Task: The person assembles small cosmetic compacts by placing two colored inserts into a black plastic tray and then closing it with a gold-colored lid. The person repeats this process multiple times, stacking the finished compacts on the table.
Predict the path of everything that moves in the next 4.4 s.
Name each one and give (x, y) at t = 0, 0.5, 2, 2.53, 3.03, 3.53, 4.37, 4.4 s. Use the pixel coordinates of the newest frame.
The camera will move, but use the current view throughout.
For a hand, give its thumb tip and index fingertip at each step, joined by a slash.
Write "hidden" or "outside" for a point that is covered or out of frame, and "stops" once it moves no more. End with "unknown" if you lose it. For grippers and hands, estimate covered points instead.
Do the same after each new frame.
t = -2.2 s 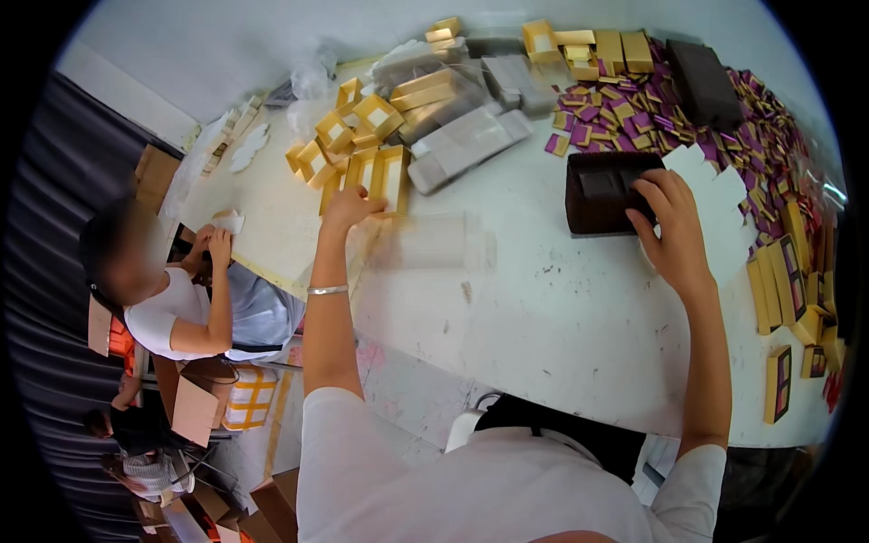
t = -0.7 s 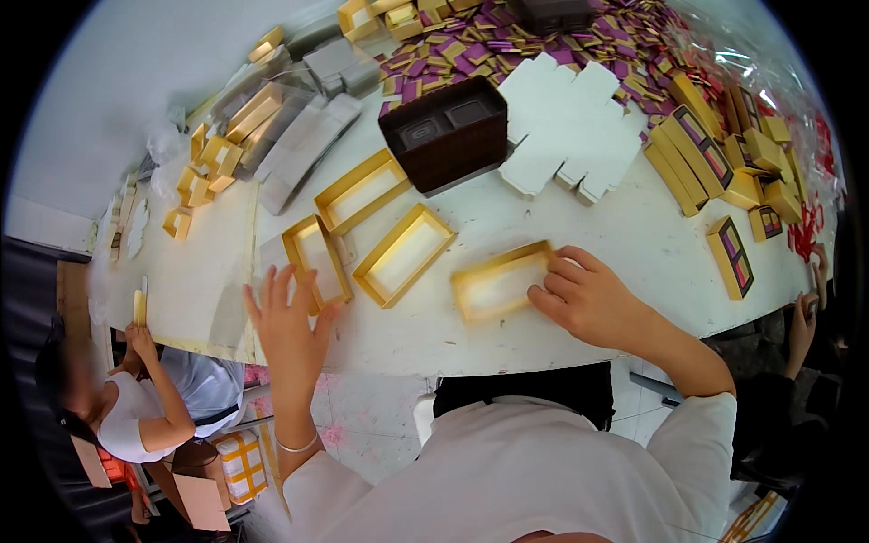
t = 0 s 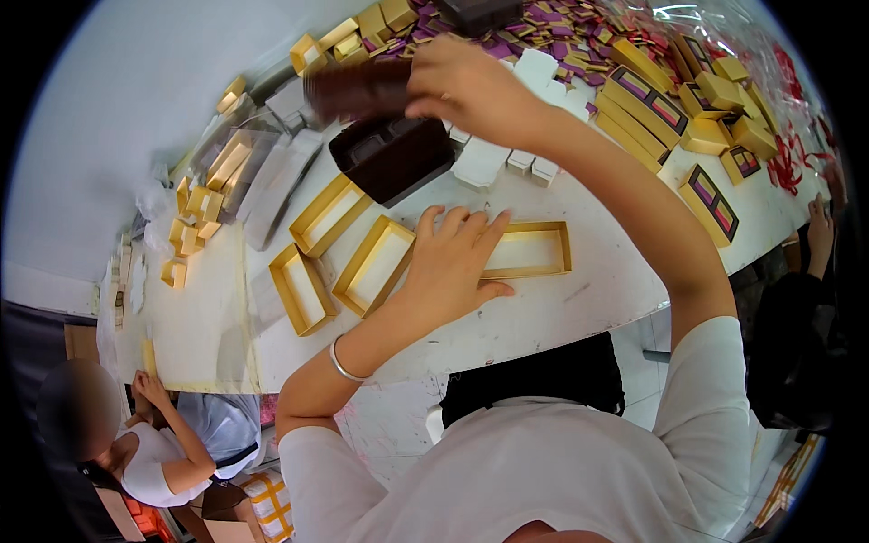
dark two-slot plastic tray: (364, 90) (557, 258) (521, 255) (514, 253) (510, 254) (513, 256) (528, 255) (527, 253)
purple and gold square: hidden hidden hidden (454, 55) (509, 257) (499, 257) stops
left hand: (502, 292)/(504, 218) (509, 299)/(507, 226) (506, 305)/(503, 228) (502, 299)/(500, 231) (506, 293)/(497, 218) (501, 297)/(498, 221) (493, 304)/(488, 233) (492, 305)/(488, 234)
right hand: (415, 107)/(417, 92) (562, 226)/(566, 227) (509, 86)/(503, 69) (465, 50)/(459, 45) (543, 263)/(535, 256) (524, 283)/(515, 267) (648, 50)/(655, 48) (647, 59)/(657, 57)

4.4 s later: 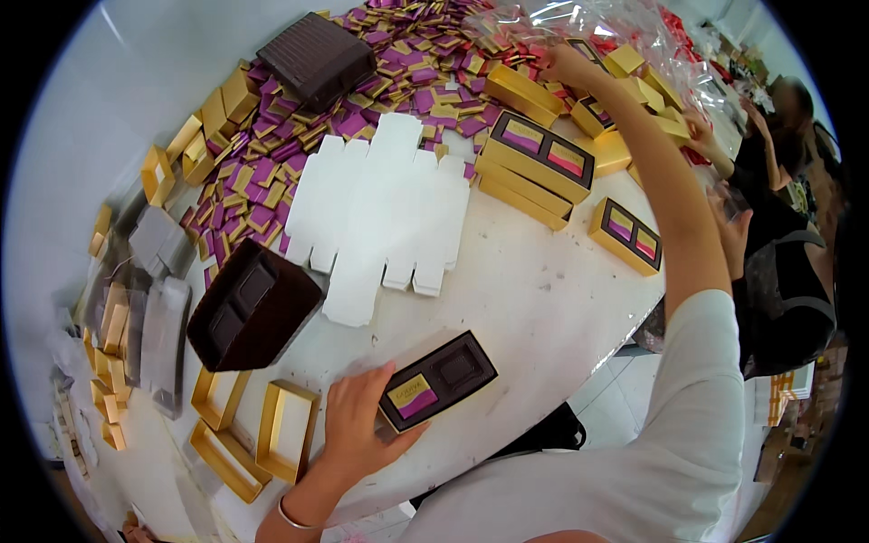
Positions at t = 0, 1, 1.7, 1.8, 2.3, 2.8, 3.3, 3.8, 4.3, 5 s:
gold box base: (439, 383) (444, 370) (439, 366) (444, 364) (441, 366) (572, 286) (613, 240) (623, 250) stops
gold box base: (287, 430) (287, 430) (287, 430) (287, 430) (287, 430) (287, 430) (316, 420) (403, 394) (413, 368) (427, 393)
dark two-slot plastic tray: (437, 380) (442, 372) (436, 370) (441, 370) (438, 370) (573, 288) (618, 241) (626, 252) stops
dark two-slot plastic tray: hidden hidden hidden hidden hidden hidden hidden (232, 289) (300, 242) (426, 392)
purple and gold square: (411, 396) (417, 387) (418, 384) (421, 385) (418, 384) (550, 293) (582, 269) (614, 242) stops
pink and gold square: hidden (475, 253) (463, 367) (470, 376) (454, 362) (596, 305) (619, 284) (640, 263) stops
left hand: (418, 422)/(389, 364) (422, 417)/(396, 363) (427, 415)/(404, 364) (429, 415)/(403, 363) (422, 416)/(399, 362) (427, 446)/(399, 394) (327, 457)/(286, 423) (394, 438)/(353, 378) (401, 409)/(359, 362) (413, 425)/(390, 366)
right hand: (533, 74)/(543, 69) (473, 280)/(490, 256) (465, 394)/(486, 369) (475, 399)/(482, 364) (475, 368)/(466, 360) (592, 328)/(595, 302) (587, 270)/(587, 250) (286, 264)/(274, 253) (373, 162)/(340, 159) (506, 370)/(470, 370)

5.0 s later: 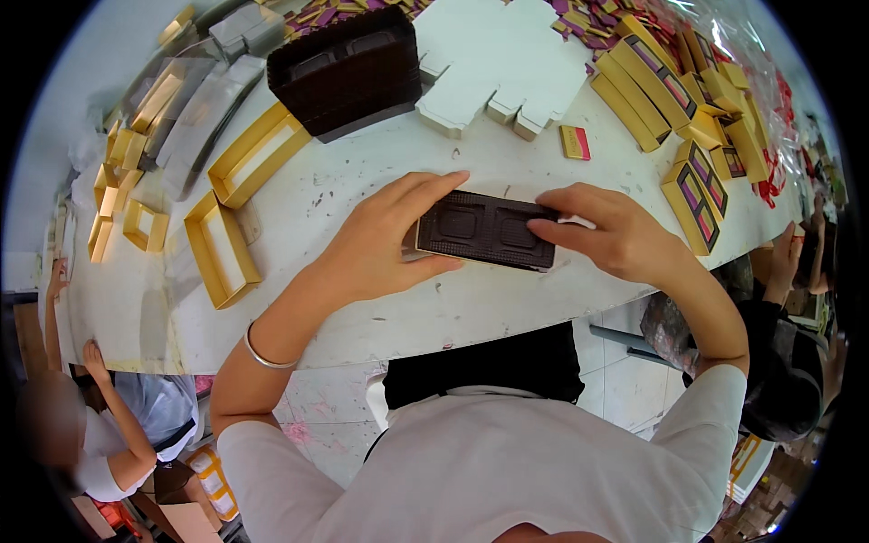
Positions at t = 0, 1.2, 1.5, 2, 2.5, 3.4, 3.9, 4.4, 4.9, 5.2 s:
gold box base: (483, 236) (490, 222) (487, 222) (491, 225) (495, 228) (494, 224) (501, 222) (494, 224) (573, 231) (704, 202)
dark two-slot plastic tray: (487, 229) (493, 216) (489, 217) (494, 220) (497, 222) (492, 221) (499, 218) (492, 222) (583, 230) (711, 200)
pink and gold square: (576, 143) (597, 140) (515, 218) (517, 211) (521, 215) (523, 208) (528, 207) (627, 207) (690, 210) (716, 213)
purple and gold square: hidden hidden hidden hidden hidden (479, 229) (488, 264) (464, 225) (567, 220) (702, 187)
left hand: (456, 264)/(463, 184) (452, 269)/(439, 228) (454, 271)/(440, 230) (449, 268)/(438, 231) (457, 275)/(445, 226) (464, 271)/(448, 204) (464, 273)/(453, 200) (466, 274)/(454, 201) (443, 277)/(428, 195) (273, 278)/(200, 167)
right hand: (572, 244)/(543, 222) (590, 153)/(602, 141) (515, 246)/(514, 218) (592, 68)/(587, 50) (558, 32)/(556, 20) (522, 261)/(485, 220) (510, 274)/(509, 256) (489, 240)/(485, 237) (567, 273)/(586, 219) (689, 222)/(711, 196)

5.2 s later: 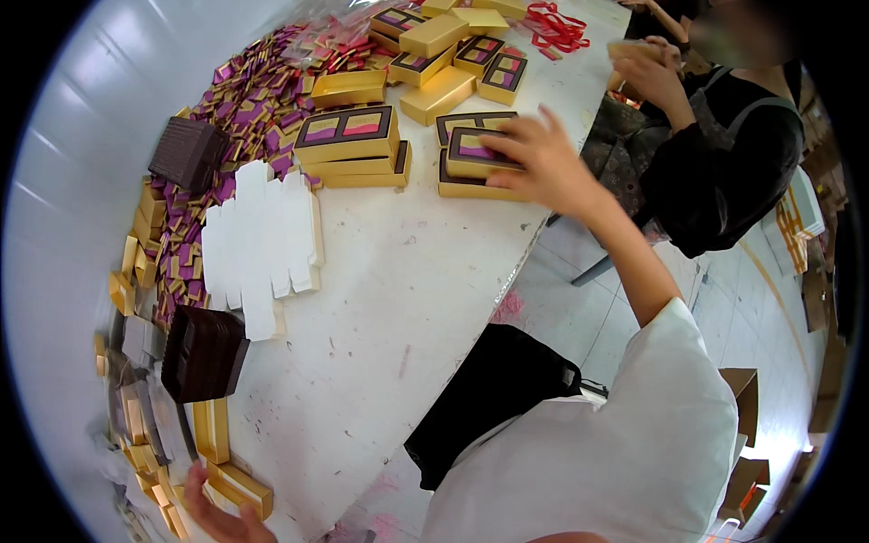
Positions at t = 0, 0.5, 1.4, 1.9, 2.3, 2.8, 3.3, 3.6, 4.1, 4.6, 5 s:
gold box base: (489, 153) (493, 128) (485, 129) stops
gold box base: (240, 489) (235, 493) (344, 399) (336, 354) (329, 370) (320, 382) (319, 385) (341, 350) (339, 337) (330, 336) (328, 338)
dark two-slot plastic tray: (489, 147) (493, 120) stops
dark two-slot plastic tray: hidden hidden (177, 354) (359, 331) (324, 332) (322, 377) (322, 379) (338, 348) (338, 333) (328, 334) (325, 336)
pink and gold square: (508, 147) (508, 139) (508, 125) stops
purple and gold square: (474, 145) (471, 136) (466, 117) stops
purple and gold square: hidden hidden hidden hidden hidden hidden hidden hidden hidden (268, 308) (322, 358)
left hand: (254, 502)/(183, 474) (277, 504)/(268, 504) (359, 431)/(303, 398) (347, 387)/(291, 350) (338, 394)/(281, 353) (326, 403)/(286, 361) (335, 414)/(288, 367) (346, 387)/(297, 341) (353, 374)/(298, 335) (348, 372)/(282, 329) (347, 372)/(282, 330)
right hand: (496, 184)/(488, 142) (523, 145)/(511, 107) (200, 325)/(199, 319) (326, 292)/(356, 290) (296, 289)/(335, 286) (347, 361)/(333, 361) (385, 410)/(352, 380) (371, 332)/(330, 306) (285, 131)/(289, 127) (283, 288)/(256, 302) (354, 355)/(315, 355)

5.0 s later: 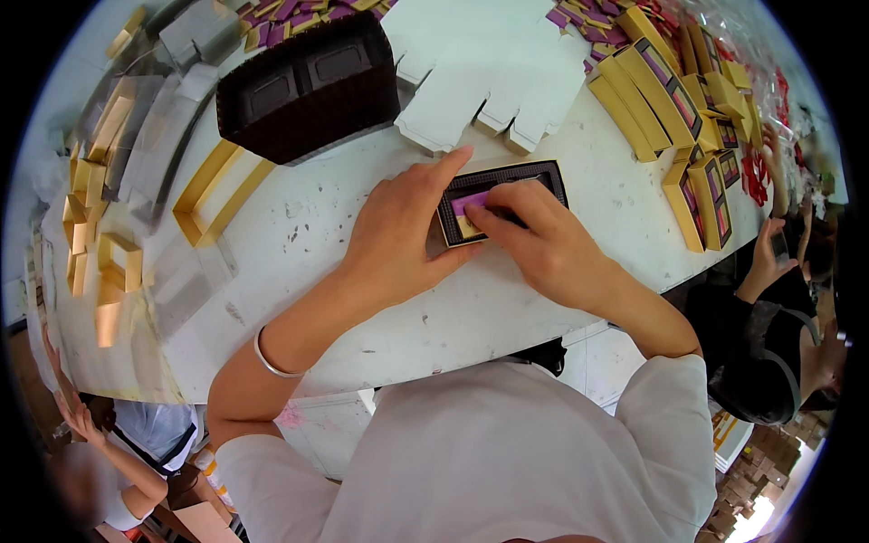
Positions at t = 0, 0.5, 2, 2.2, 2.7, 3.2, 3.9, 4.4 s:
purple and gold square: (471, 214) (575, 178) (490, 211) (483, 209) (483, 207) (479, 213) stops
pink and gold square: hidden hidden hidden hidden (678, 14) (539, 219) (539, 218) (531, 203)
left hand: (472, 246)/(466, 151) (466, 257)/(457, 169) (459, 256)/(457, 182) (452, 264)/(447, 186) (456, 258)/(451, 183) (471, 251)/(472, 177) stops
right hand: (502, 241)/(475, 209) (583, 211)/(596, 172) (701, 36)/(702, 29) (658, 33)/(658, 28) (686, 18)/(680, 8) (539, 251)/(532, 234) (573, 226)/(557, 212) (536, 212)/(538, 205)

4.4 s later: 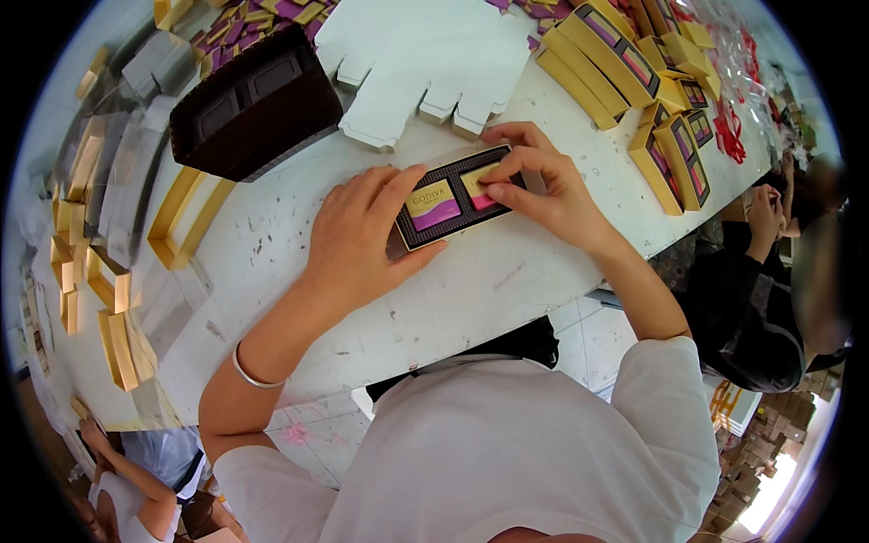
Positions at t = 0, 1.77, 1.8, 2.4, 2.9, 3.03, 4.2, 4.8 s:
gold box base: (459, 198) (697, 147) stops
gold box base: (189, 217) (237, 291) (269, 279) (420, 242) (464, 209) (477, 216) (493, 229) (501, 224)
dark two-slot plastic tray: (459, 194) (705, 144) stops
dark two-slot plastic tray: hidden (211, 100) (216, 96) (411, 5) (538, 213) (499, 214) stops
purple and gold square: (432, 205) (698, 126) stops
pink and gold square: (485, 186) (714, 164) stops
left hand: (429, 243)/(418, 170) (231, 337)/(188, 280) (262, 340)/(221, 278) (414, 312)/(377, 201) (447, 254)/(450, 149) (456, 254)/(469, 164) (470, 273)/(484, 185) (474, 261)/(483, 182)
right hand: (492, 195)/(494, 187) (268, 102)/(270, 98) (260, 102)/(265, 99) (486, 93)/(459, 76) (529, 181)/(547, 183) (502, 181)/(513, 167) (531, 43)/(527, 10) outside

